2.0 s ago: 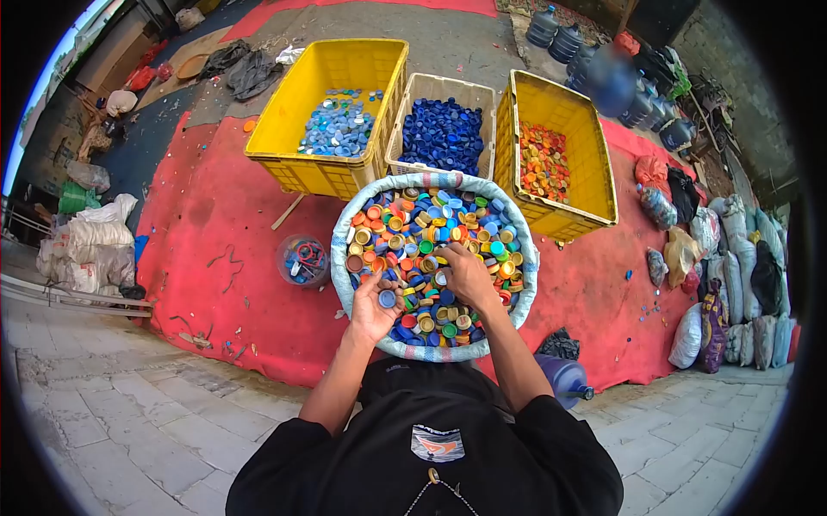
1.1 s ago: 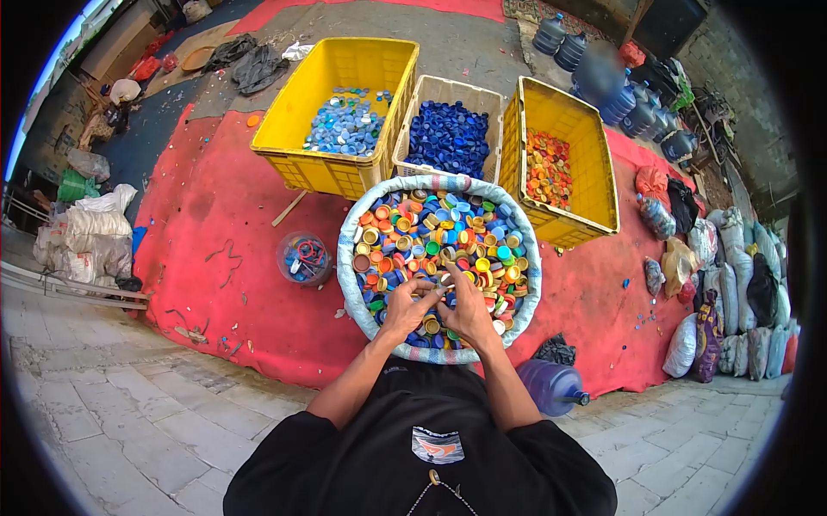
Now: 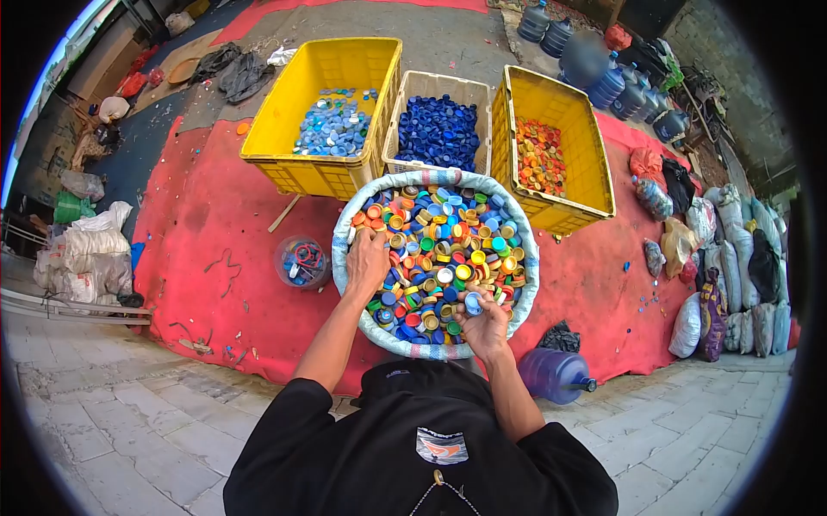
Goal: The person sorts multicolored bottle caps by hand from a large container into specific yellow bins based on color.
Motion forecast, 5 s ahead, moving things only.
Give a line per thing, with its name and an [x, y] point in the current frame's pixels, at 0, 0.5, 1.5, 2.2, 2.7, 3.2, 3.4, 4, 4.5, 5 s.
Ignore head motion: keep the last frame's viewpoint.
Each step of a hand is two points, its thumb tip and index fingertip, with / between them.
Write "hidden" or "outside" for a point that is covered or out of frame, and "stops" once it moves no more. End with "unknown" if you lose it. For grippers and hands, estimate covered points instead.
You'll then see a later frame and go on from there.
light blue bottle caps: [473, 303] [438, 293] hidden hidden hidden hidden hidden hidden hidden hidden
orange and red bottle caps: hidden hidden hidden hidden hidden [494, 327] [499, 327] [484, 319] [459, 315] [453, 307]
left hand: [387, 250]/[383, 239] [376, 258]/[378, 254] [296, 198]/[310, 196] [353, 286]/[353, 287] [367, 282]/[362, 278] [385, 260]/[379, 239] [386, 261]/[380, 237] [383, 258]/[381, 240] [384, 262]/[379, 243] [346, 272]/[352, 270]
right hand: [483, 298]/[472, 286] [432, 296]/[435, 280] [425, 203]/[437, 182] [411, 269]/[421, 251] [408, 265]/[415, 248] [507, 301]/[498, 308] [509, 303]/[503, 310] [485, 296]/[487, 300] [452, 294]/[456, 297] [418, 273]/[411, 251]

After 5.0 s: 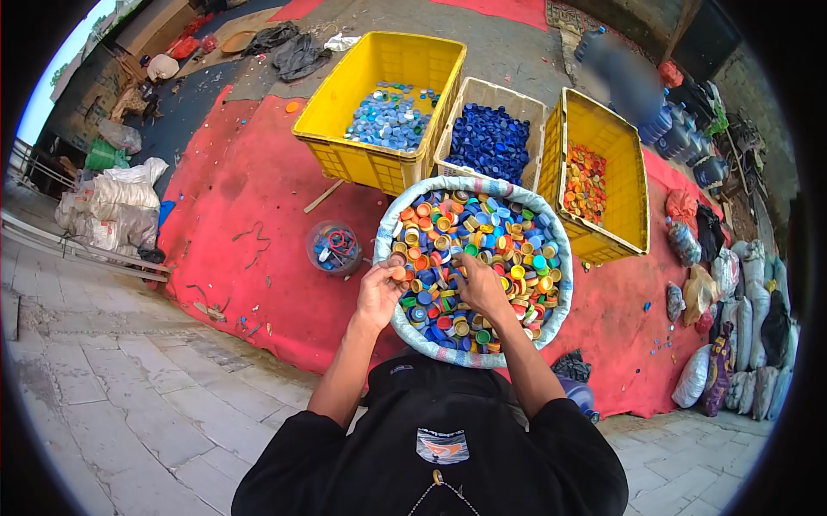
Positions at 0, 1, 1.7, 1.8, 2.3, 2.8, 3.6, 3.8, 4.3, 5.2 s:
orange and red bottle caps: [489, 316] [479, 301] [465, 312] [464, 313] [500, 304] [591, 285] hidden hidden hidden hidden
orange bottle caps: [398, 273] hidden hidden [413, 257] [447, 288] [555, 256] hidden hidden hidden hidden
left hand: [391, 264]/[397, 264] [417, 264]/[409, 245] [418, 258]/[416, 247] [421, 256]/[416, 241] [449, 274]/[461, 271] [560, 228]/[563, 242] [484, 284]/[487, 278] [494, 297]/[493, 293] [486, 315]/[484, 310] [543, 238]/[532, 220]
right hand: [461, 278]/[457, 255] [491, 275]/[475, 267] [476, 300]/[467, 290] [475, 302]/[468, 291] [514, 308]/[507, 288] [606, 291]/[597, 276] [568, 303]/[581, 287] [561, 286]/[569, 269] [538, 244]/[542, 230] [573, 328]/[560, 329]

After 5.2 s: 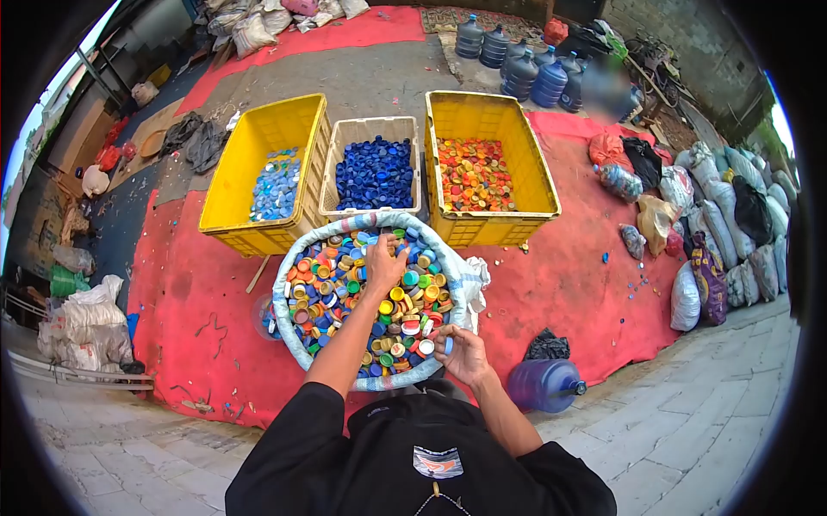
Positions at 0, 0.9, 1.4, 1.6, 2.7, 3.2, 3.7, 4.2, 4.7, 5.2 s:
light blue bottle caps: [447, 344] hidden hidden hidden [456, 348] [450, 324] [418, 324] [401, 334] [390, 352] [323, 310]
light blue bottle caps: hidden hidden [359, 284] [349, 336] hidden hidden [391, 349] [376, 351] [363, 352] [295, 317]
left hand: [408, 250]/[393, 238] [417, 238]/[402, 221] [355, 282]/[358, 273] [341, 326]/[346, 322] [417, 288]/[407, 269] [422, 308]/[417, 303] [395, 325]/[400, 323] [386, 332]/[390, 326] [355, 341]/[362, 336] [289, 309]/[292, 300]
right hand: [456, 326]/[443, 331] [425, 302]/[428, 303] [439, 267]/[426, 244] [436, 262]/[416, 245] [465, 330]/[448, 328] [425, 327]/[433, 295] [411, 327]/[406, 322] [404, 347]/[391, 335] [391, 348]/[378, 336] [328, 322]/[315, 302]

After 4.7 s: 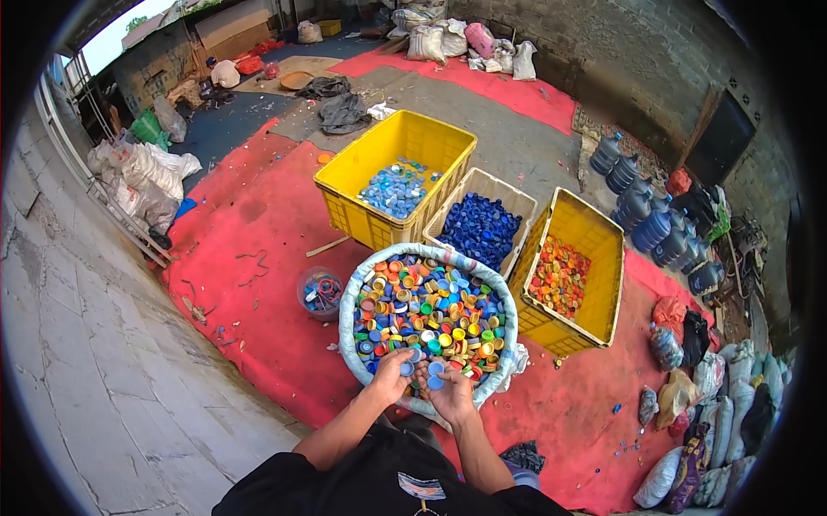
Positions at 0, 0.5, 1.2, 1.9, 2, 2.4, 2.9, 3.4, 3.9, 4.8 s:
light blue bottle caps: [435, 375] [402, 310] hidden hidden hidden hidden hidden hidden hidden hidden
light blue bottle caps: [410, 364] [369, 302] hidden hidden hidden hidden hidden hidden hidden hidden
left hand: [410, 351]/[417, 351] [369, 292]/[375, 287] [371, 250]/[373, 246] [400, 306]/[393, 289] [402, 305]/[393, 292] [403, 312]/[399, 297] [396, 303]/[393, 298] [353, 318]/[355, 324] [373, 340]/[367, 324] [376, 342]/[377, 329]
right hand: [440, 373]/[433, 358] [402, 322]/[398, 300] [439, 298]/[449, 288] [437, 366]/[443, 352] [441, 372]/[447, 359] [438, 380]/[443, 365] [439, 378]/[441, 358] [428, 360]/[419, 342] [447, 349]/[450, 338] [401, 362]/[405, 354]

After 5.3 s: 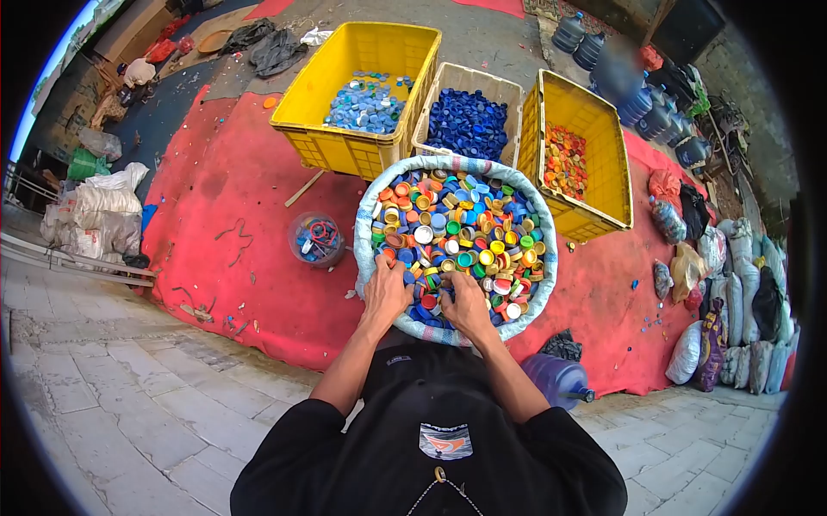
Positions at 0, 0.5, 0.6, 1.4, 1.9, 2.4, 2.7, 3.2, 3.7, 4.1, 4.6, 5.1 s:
dark blue bottle caps: hidden [382, 278] [377, 280] [413, 260] hidden hidden hidden hidden hidden hidden hidden hidden
left hand: [411, 285]/[402, 270] [383, 274]/[385, 264] [379, 275]/[385, 262] [411, 242]/[425, 244] [411, 96]/[430, 107] [366, 252]/[367, 253] [371, 259]/[370, 259] [363, 241]/[358, 237] [385, 198]/[382, 177] [386, 190]/[382, 180] [347, 228]/[356, 227] [355, 239]/[358, 242]
right hand: [445, 292]/[447, 277] [440, 284]/[439, 267] [439, 283]/[439, 266] [467, 282]/[457, 261] [510, 150]/[517, 137] [453, 250]/[455, 238] [408, 201]/[412, 180] [409, 192]/[419, 171] [472, 252]/[462, 247] [460, 247]/[452, 252] [406, 202]/[408, 190] [401, 202]/[399, 184]

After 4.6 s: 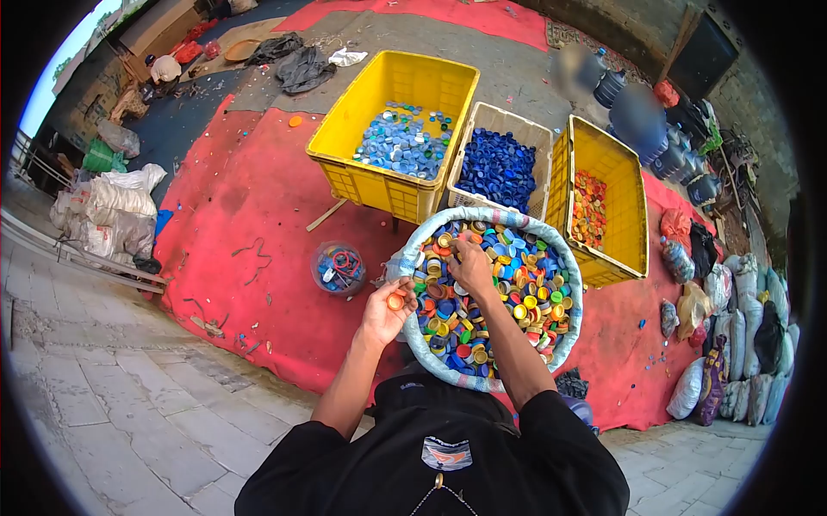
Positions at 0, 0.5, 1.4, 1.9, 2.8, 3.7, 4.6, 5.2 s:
orange bottle caps: hidden hidden [497, 323] [492, 333] [555, 342] hidden hidden hidden
orange bottle caps: [395, 301] [409, 307] hidden hidden [509, 323] hidden hidden hidden
left hand: [395, 280]/[404, 279] [403, 291]/[405, 294] [454, 270]/[451, 266] [452, 267]/[450, 266] [521, 298]/[524, 304] [541, 243]/[542, 245] [491, 347]/[487, 342] [508, 332]/[516, 308]
right hand: [451, 256]/[454, 245] [445, 255]/[444, 237] [512, 311]/[499, 309] [504, 322]/[494, 322] [566, 344]/[558, 325] [609, 330]/[612, 319] [538, 310]/[538, 289] [580, 339]/[567, 320]

